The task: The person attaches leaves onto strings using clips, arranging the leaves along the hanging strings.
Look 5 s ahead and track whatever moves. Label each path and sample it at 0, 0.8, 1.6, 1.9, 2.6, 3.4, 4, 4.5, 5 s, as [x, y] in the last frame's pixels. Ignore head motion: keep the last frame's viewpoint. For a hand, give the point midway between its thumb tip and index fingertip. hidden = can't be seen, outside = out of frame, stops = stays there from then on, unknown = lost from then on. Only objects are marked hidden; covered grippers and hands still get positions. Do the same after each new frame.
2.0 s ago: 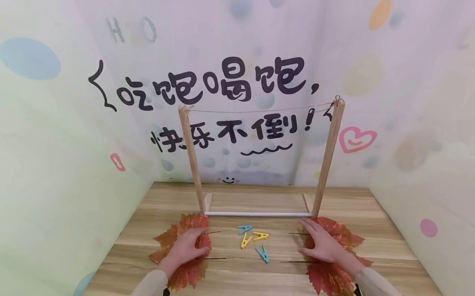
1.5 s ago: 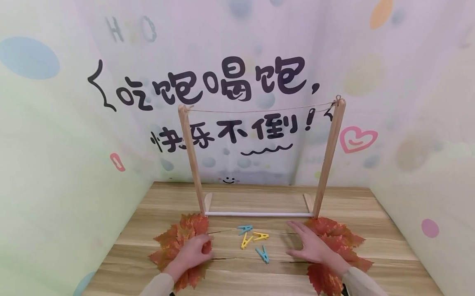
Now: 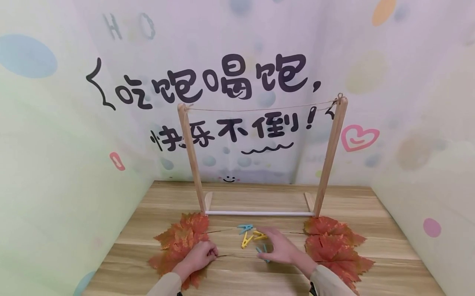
red-orange maple leaf: [174, 263] [178, 266] [180, 267] [183, 267] [192, 261] [202, 241] [202, 230] [203, 213] [208, 201]
yellow clothespin: [246, 240] [246, 240] [245, 242] [242, 246] [243, 248] [244, 238] [246, 233] [248, 223] [251, 209]
left hand: [216, 256] [216, 251] [216, 249] [217, 247] [216, 233] [218, 214] [220, 204] [220, 187] [220, 175]
right hand: [256, 241] [248, 241] [246, 239] [244, 245] [244, 247] [247, 236] [249, 234] [252, 223] [254, 209]

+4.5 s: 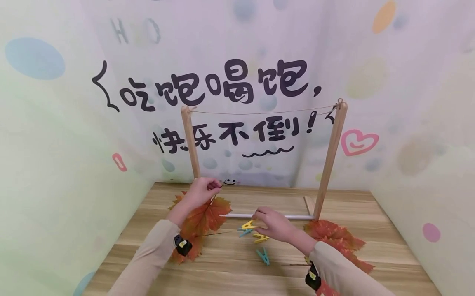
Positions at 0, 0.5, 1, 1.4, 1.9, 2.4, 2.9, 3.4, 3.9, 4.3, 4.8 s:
red-orange maple leaf: [205, 214] [209, 202] [212, 190] [214, 179] [215, 166] stops
yellow clothespin: [249, 225] [252, 211] [253, 204] [252, 198] [250, 190] [242, 166] [235, 134] [228, 120] [224, 110] [221, 108] [218, 108]
left hand: [221, 189] [221, 176] [220, 163] [220, 150] [214, 133] stops
right hand: [252, 225] [255, 211] [256, 203] [254, 197] [251, 188] [246, 166] [239, 135] [232, 120] [229, 111] [224, 108] [221, 107]

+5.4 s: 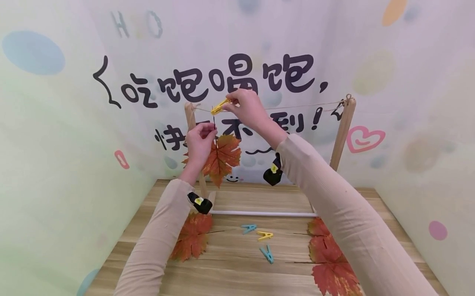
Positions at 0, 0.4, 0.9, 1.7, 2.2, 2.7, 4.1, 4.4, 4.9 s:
left hand: [216, 128] [216, 128] [216, 129] [213, 130] [213, 138] [215, 162] [222, 215] [224, 218] [226, 225]
right hand: [223, 103] [225, 102] [244, 119] [266, 151] [274, 166] [277, 183] [269, 228] [264, 228] [259, 231]

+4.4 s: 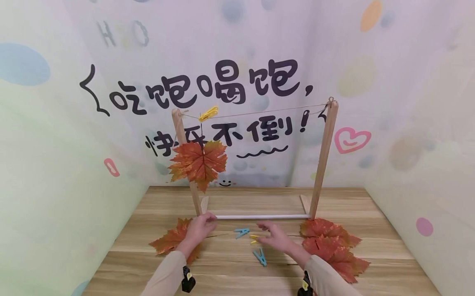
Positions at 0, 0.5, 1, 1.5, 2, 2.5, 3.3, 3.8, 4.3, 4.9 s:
red-orange maple leaf: [177, 240] [177, 240] [177, 239] [177, 242] [181, 246] [194, 246] [213, 232] [217, 217] [228, 205] [234, 193]
yellow clothespin: [255, 238] [255, 238] [255, 238] [255, 239] [254, 238] [255, 232] [260, 218] [260, 203] [260, 182] [263, 164]
left hand: [216, 222] [218, 229] [218, 235] [218, 235] [220, 230] [222, 218] [228, 197] [233, 183] [237, 170] [241, 159]
right hand: [256, 231] [251, 234] [250, 237] [248, 241] [249, 240] [249, 231] [258, 217] [261, 200] [264, 180] [267, 162]

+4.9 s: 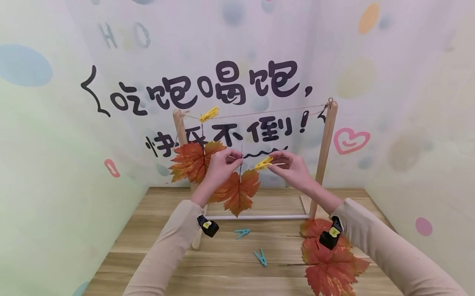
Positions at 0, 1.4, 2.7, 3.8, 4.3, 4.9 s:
red-orange maple leaf: [237, 190] [238, 170] [237, 165] [238, 163] stops
yellow clothespin: [264, 164] [259, 150] [248, 113] [243, 110] stops
left hand: [242, 159] [237, 129] stops
right hand: [268, 162] [264, 148] [253, 110] [247, 106] stops

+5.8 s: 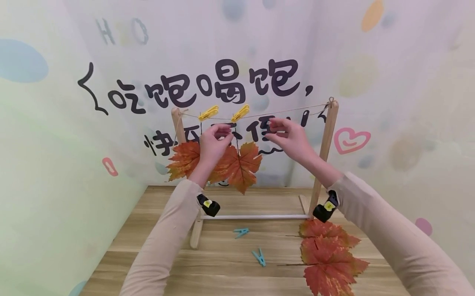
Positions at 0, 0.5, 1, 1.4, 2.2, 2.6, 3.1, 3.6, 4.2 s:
red-orange maple leaf: [330, 264] [330, 264] [330, 264] [330, 264] [330, 264] [330, 264] [334, 263] [336, 268] [328, 275]
left hand: [231, 130] [237, 149] [241, 174] [242, 189] [248, 203] [251, 213] [253, 220] [255, 228] [258, 244]
right hand: [267, 128] [279, 160] [290, 180] [292, 204] [291, 239] [285, 254] [285, 264] [287, 265] [288, 255]

